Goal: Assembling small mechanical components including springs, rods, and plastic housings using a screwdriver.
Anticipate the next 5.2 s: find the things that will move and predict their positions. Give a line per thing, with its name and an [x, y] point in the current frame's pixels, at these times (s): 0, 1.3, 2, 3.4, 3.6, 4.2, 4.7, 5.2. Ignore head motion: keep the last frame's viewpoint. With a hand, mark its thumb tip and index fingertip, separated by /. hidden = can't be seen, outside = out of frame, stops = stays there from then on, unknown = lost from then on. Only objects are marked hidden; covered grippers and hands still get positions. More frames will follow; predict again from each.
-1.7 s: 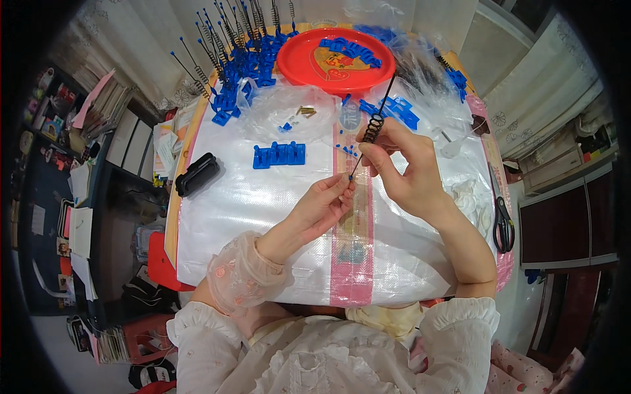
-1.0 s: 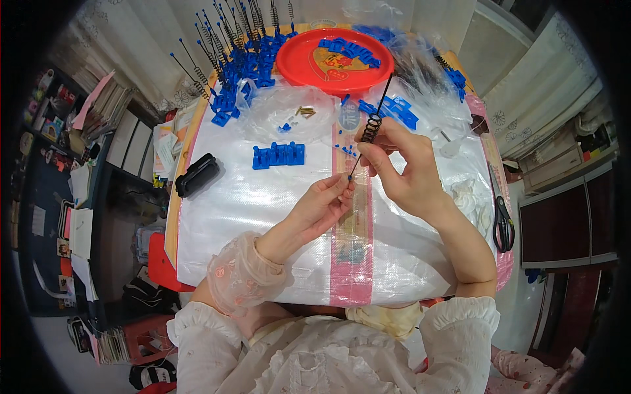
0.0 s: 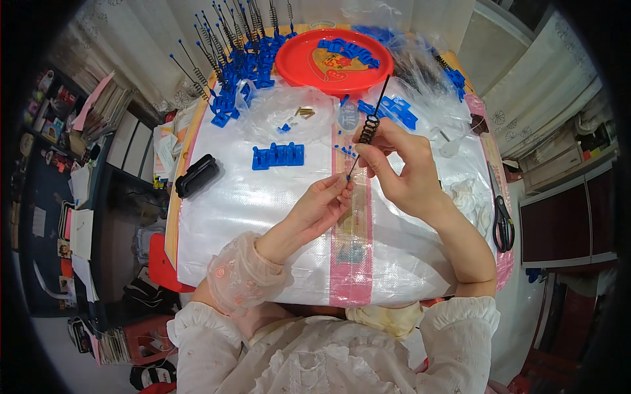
black spring rod with blue tip: [370, 129] [371, 129] [358, 151] [385, 163] [384, 165] [384, 159] [385, 161] [394, 170]
small crumpled white tissue: [459, 194] [459, 194] [459, 194] [459, 194] [459, 194] [459, 194] [468, 199] [408, 192]
left hand: [341, 177]/[350, 176] [342, 177]/[351, 176] [343, 176]/[351, 177] [373, 186]/[375, 175] [376, 185]/[375, 178] [380, 181]/[378, 173] [379, 182]/[375, 174] [382, 186]/[380, 178]
right hand: [359, 152]/[365, 144] [360, 152]/[364, 141] [354, 169]/[359, 156] [387, 179]/[390, 175] [386, 181]/[390, 175] [484, 163]/[485, 157] [478, 183]/[483, 180] [400, 196]/[400, 190]

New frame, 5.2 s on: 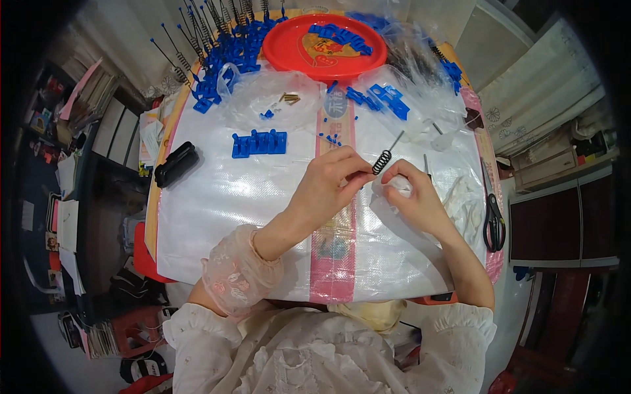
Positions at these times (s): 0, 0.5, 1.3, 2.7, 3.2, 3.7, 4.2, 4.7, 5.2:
small crumpled white tissue: [396, 186] [389, 190] [388, 187] [388, 192] [384, 193] [385, 194] [382, 197] [383, 192] [382, 191]
right hand: [387, 189]/[388, 183] [376, 192]/[379, 184] [373, 188]/[377, 183] [377, 195]/[380, 185] [372, 195]/[374, 184] [373, 197]/[372, 184] [372, 200]/[373, 188] [371, 192]/[373, 182] [370, 192]/[372, 183]

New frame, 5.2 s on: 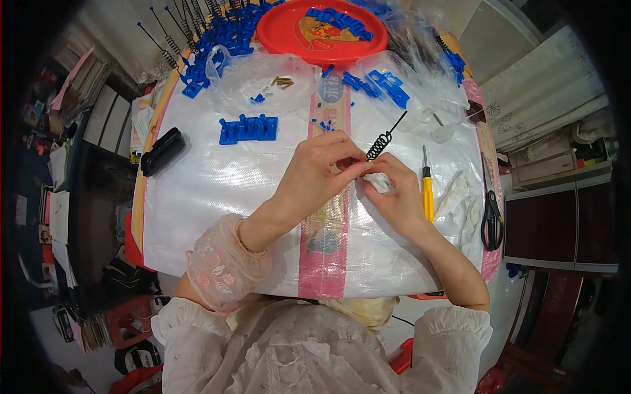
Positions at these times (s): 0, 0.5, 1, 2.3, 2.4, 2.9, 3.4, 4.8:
black spring rod with blue tip: [379, 147] [377, 142] [378, 146] [368, 142] [366, 142] [365, 142] [364, 142] [369, 145]
small crumpled white tissue: [378, 182] [383, 187] [386, 180] [452, 201] [463, 191] [439, 189] [447, 174] [470, 183]
right hand: [365, 183]/[367, 173] [365, 189]/[367, 180] [371, 181]/[374, 174] [455, 192]/[465, 187] [469, 188]/[478, 184] [440, 182]/[445, 175] [453, 158]/[458, 153] [430, 185]/[437, 180]

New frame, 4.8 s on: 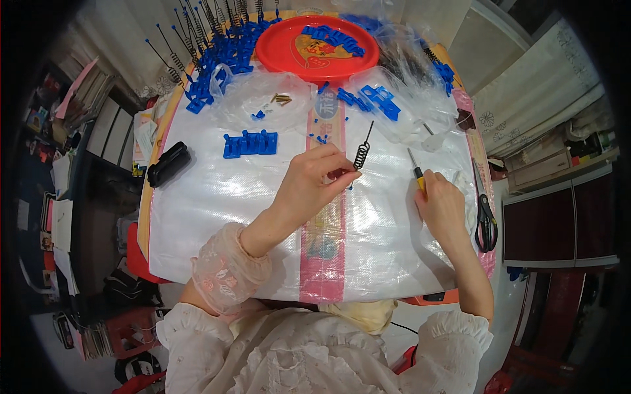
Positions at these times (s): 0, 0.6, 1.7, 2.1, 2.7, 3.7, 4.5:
black spring rod with blue tip: [362, 156] [382, 164] [430, 147] [422, 164] [426, 167] [424, 172] [414, 166]
left hand: [355, 177]/[349, 171] [359, 183]/[358, 173] [354, 170]/[363, 167] [355, 173]/[363, 176] [354, 174]/[362, 179] [355, 176]/[364, 182] [358, 182]/[370, 178]
right hand: [422, 191]/[429, 186] [365, 175]/[368, 164] [398, 159]/[396, 158] [388, 172]/[389, 172] [389, 172]/[388, 173] [386, 177]/[388, 178] [382, 171]/[388, 174]

